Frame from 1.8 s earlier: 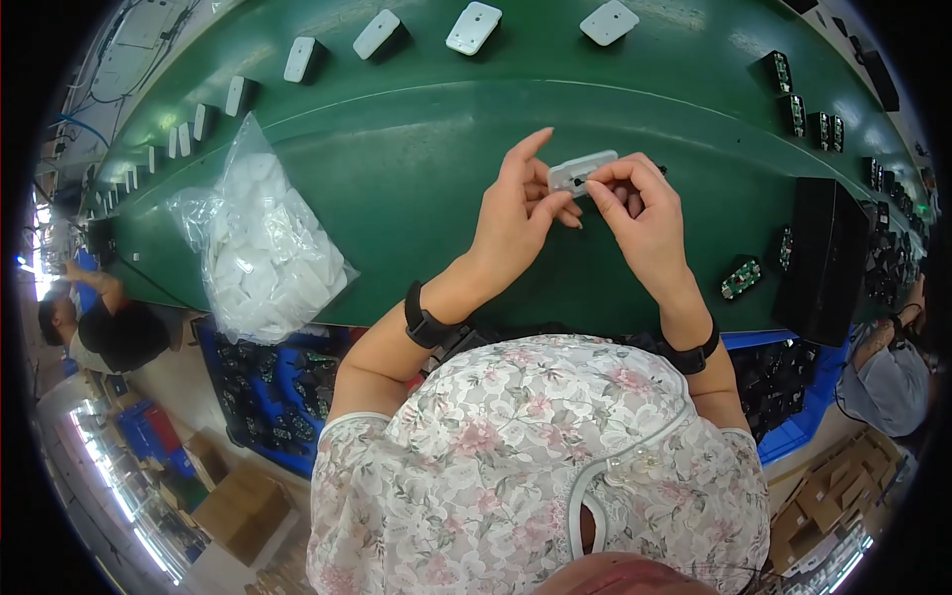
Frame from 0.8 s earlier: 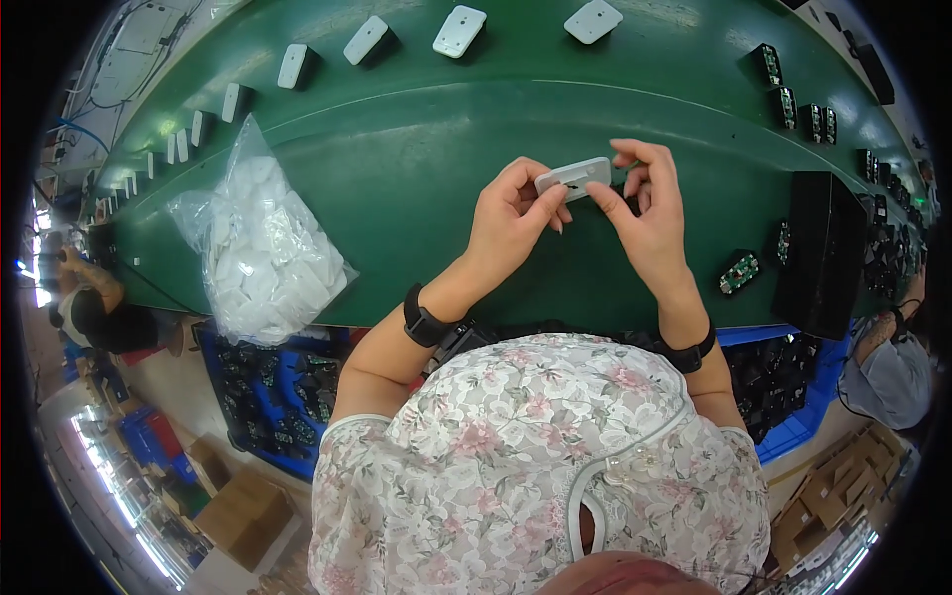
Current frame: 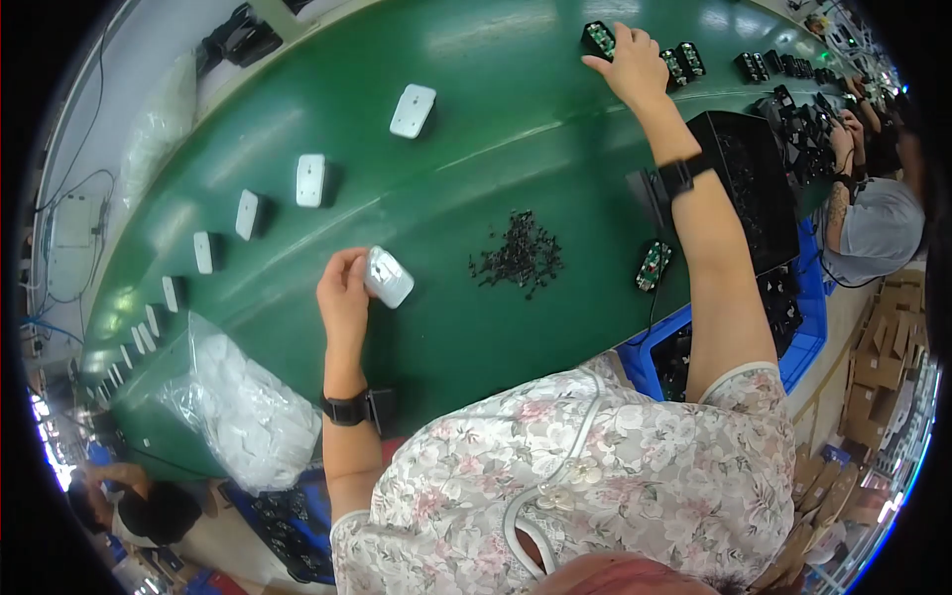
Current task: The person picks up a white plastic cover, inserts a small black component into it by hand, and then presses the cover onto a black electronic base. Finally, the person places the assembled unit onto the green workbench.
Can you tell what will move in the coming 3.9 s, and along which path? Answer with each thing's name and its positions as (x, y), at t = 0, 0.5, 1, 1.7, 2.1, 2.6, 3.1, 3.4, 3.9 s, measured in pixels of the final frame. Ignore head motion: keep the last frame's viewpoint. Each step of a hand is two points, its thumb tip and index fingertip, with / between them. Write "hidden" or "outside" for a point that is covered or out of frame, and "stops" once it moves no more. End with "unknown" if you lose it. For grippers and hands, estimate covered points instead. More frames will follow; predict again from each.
white plastic cover: (388, 277) (389, 256) (399, 273) (375, 217) (363, 189) (339, 163) (310, 195) stops
black electronic base: (601, 100) (570, 131) (432, 239) (424, 255) hidden hidden hidden hidden hidden
left hand: (362, 255)/(370, 252) (414, 271)/(377, 238) (402, 270)/(396, 232) (411, 276)/(411, 241) (372, 190)/(365, 184) (337, 164)/(324, 179) (351, 285)/(330, 286) (236, 406)/(230, 399) (219, 391)/(218, 385)
right hand: (584, 62)/(614, 31) (581, 135)/(578, 107) (459, 246)/(436, 218) (447, 250)/(419, 231) (445, 186)/(431, 170) (522, 203)/(515, 191) (494, 220)/(496, 208) (499, 202)/(492, 195) (493, 205)/(488, 199)

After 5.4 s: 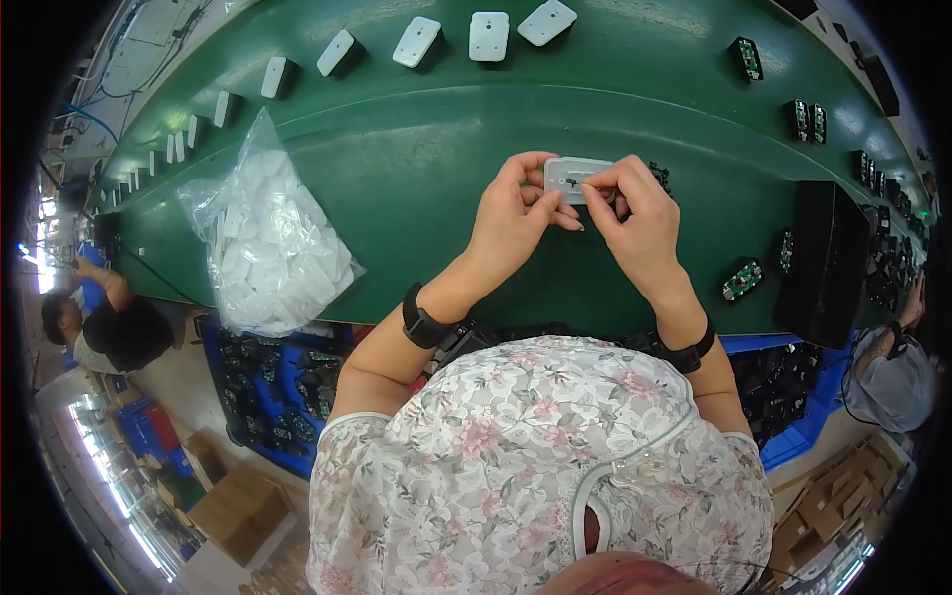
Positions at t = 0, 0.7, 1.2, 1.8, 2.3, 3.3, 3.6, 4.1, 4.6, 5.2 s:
white plastic cover: (577, 178) (574, 171) (579, 189) (515, 142) (522, 133) hidden hidden (577, 107) (620, 32) (581, 28)
black electronic base: (745, 59) (745, 59) (745, 59) (745, 59) (729, 82) (564, 142) (562, 141) (579, 86) hidden hidden
left hand: (556, 189)/(553, 159) (563, 187)/(560, 188) (567, 197)/(560, 197) (477, 128)/(483, 123) (523, 170)/(504, 119) (519, 159)/(559, 127) (527, 169)/(558, 135) (559, 119)/(550, 96) (608, 37)/(598, 43) (585, 31)/(542, 15)
right hand: (590, 186)/(599, 186) (579, 189)/(588, 193) (584, 197)/(600, 184) (684, 58)/(710, 45) (718, 84)/(730, 71) (592, 150)/(578, 118) (594, 160)/(571, 131) (585, 98)/(571, 79) (700, 96)/(704, 75) (633, 209)/(642, 198)

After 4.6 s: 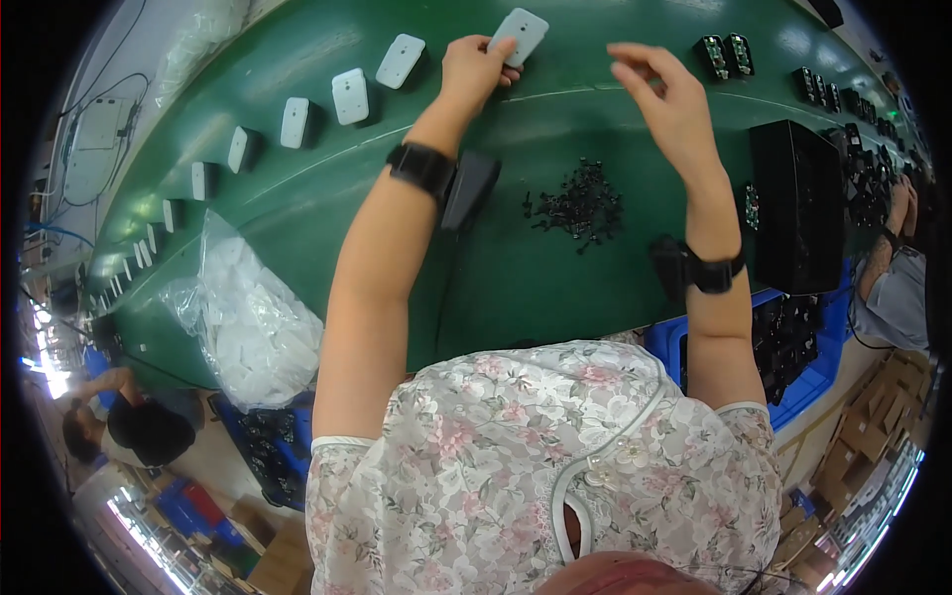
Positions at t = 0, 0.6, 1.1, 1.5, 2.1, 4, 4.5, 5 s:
white plastic cover: (518, 37) (478, 42) stops
white plastic cover: hidden hidden hidden hidden (431, 221) (511, 183) (506, 190) (524, 215)
small black component: hidden hidden hidden (584, 160) (497, 204) (508, 197) (507, 203) hidden
left hand: (514, 42)/(508, 50) (487, 45)/(443, 41) (228, 323)/(224, 313) (227, 302)/(225, 286) (408, 238)/(404, 209) (505, 214)/(504, 200) (499, 210)/(495, 209) (508, 228)/(506, 223)
right hand: (612, 78)/(613, 53) (577, 207)/(582, 195) (600, 171)/(602, 167) (599, 161)/(595, 158) (511, 206)/(508, 199) (522, 196)/(529, 195) (524, 201)/(532, 194) (529, 220)/(545, 210)

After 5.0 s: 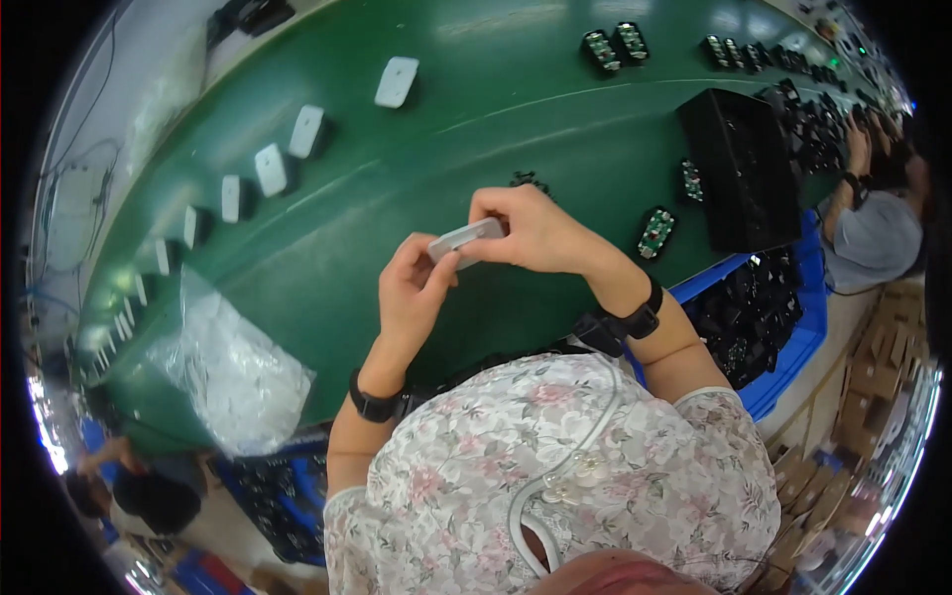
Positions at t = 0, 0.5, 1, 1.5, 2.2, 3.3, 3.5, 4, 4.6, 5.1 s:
white plastic cover: (466, 241) (414, 219) (399, 202) (425, 196) (413, 221) (448, 92) (456, 75) (415, 95) stops
black electronic base: (601, 52) (601, 52) (581, 61) (604, 112) (427, 196) hidden hidden hidden hidden hidden
left hand: (453, 257)/(451, 253) (375, 208)/(383, 202) (395, 206)/(369, 182) (409, 217)/(407, 176) (399, 224)/(412, 185) (440, 106)/(434, 106) (449, 76)/(447, 90) (430, 159)/(408, 147) (229, 377)/(223, 373) (222, 348)/(210, 328)
right hand: (470, 246)/(484, 233) (519, 63)/(550, 38) (569, 60)/(583, 41) (608, 122)/(608, 96) (456, 195)/(428, 171) (521, 194)/(518, 142) (516, 252)/(513, 221) (523, 233)/(526, 224) (536, 195)/(542, 191) (531, 200)/(526, 185)

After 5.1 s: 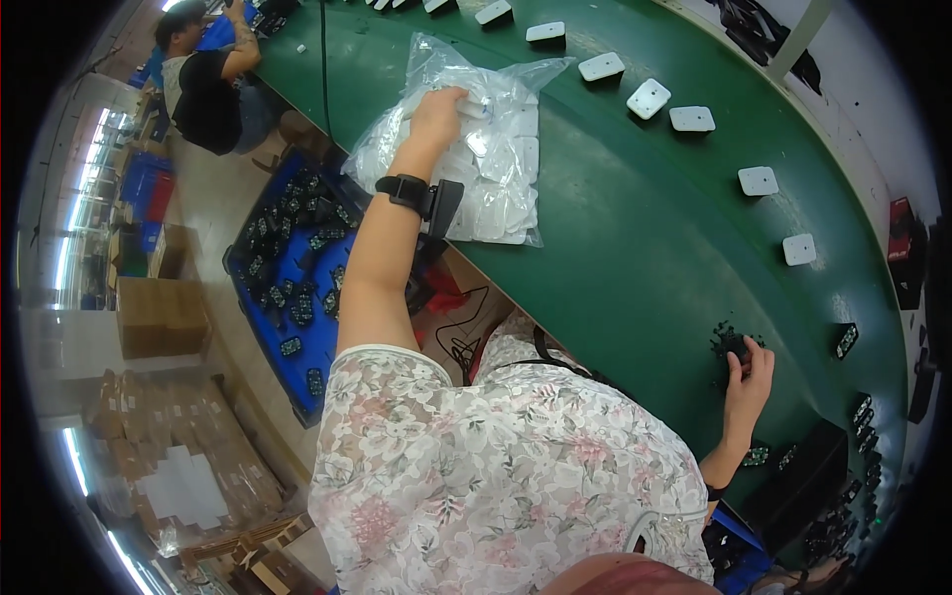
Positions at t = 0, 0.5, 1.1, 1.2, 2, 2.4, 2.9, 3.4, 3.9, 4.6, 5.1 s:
white plastic cover: hidden hidden (449, 90) (553, 121) (723, 338) (723, 322) (724, 322) (704, 349) (717, 304) (706, 276) (712, 286)
small black component: hidden hidden (743, 333) (743, 340) (727, 336) (720, 325) (716, 331) (735, 312) (755, 290) (698, 283) (705, 291)
left hand: (450, 112)/(463, 92) (473, 112)/(470, 91) (457, 95)/(441, 80) (546, 140)/(534, 118) (716, 329)/(723, 328) (706, 318)/(717, 304) (708, 323)/(712, 317) (706, 325)/(708, 313) (711, 320)/(717, 309) (686, 286)/(693, 279) (699, 290)/(698, 288)
right hand: (738, 353)/(747, 344) (736, 350)/(742, 341) (746, 342)/(748, 336) (752, 344)/(751, 338) (735, 343)/(736, 342) (727, 338)/(730, 341) (723, 339)/(728, 343) (751, 335)/(755, 337) (753, 299)/(759, 297) (708, 296)/(716, 297) (719, 304)/(742, 295)

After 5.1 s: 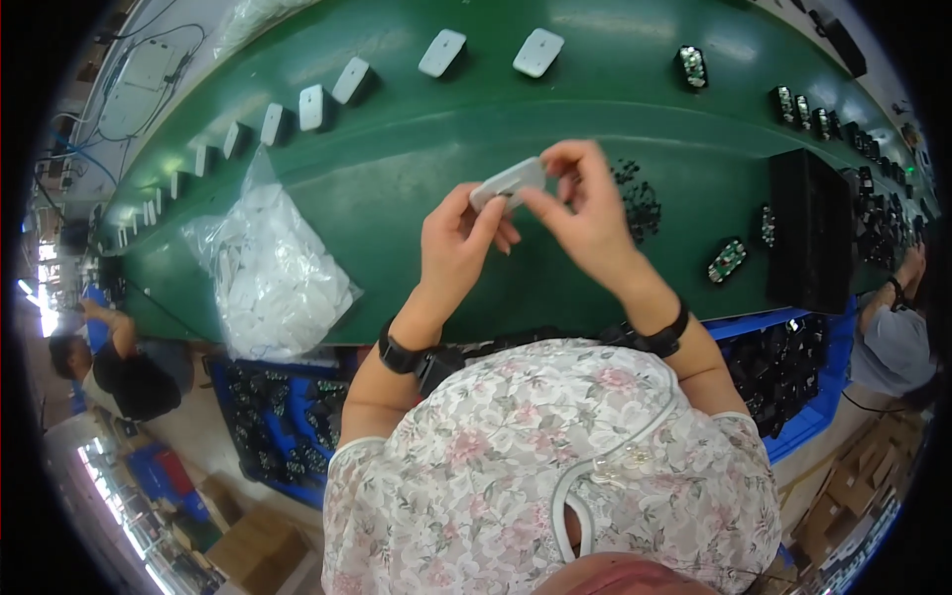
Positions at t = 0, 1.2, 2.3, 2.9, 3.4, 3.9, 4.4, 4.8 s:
white plastic cover: (509, 184) (468, 188) (494, 199) (432, 139) (390, 102) (376, 83) (363, 88) (363, 88)
black electronic base: (726, 260) (719, 270) (512, 190) (506, 192) hidden hidden hidden hidden
left hand: (500, 201)/(504, 197) (453, 159)/(459, 151) (475, 202)/(496, 165) (491, 223)/(501, 178) (386, 114)/(387, 109) (369, 91)/(366, 107) (397, 194)/(375, 196) (242, 281)/(235, 272)
right hand: (531, 191)/(544, 162) (713, 237)/(737, 243) (541, 198)/(529, 170) (533, 205)/(516, 179) (552, 140)/(540, 120) (628, 163)/(616, 146) (610, 207)/(617, 195) (607, 193)/(609, 187)

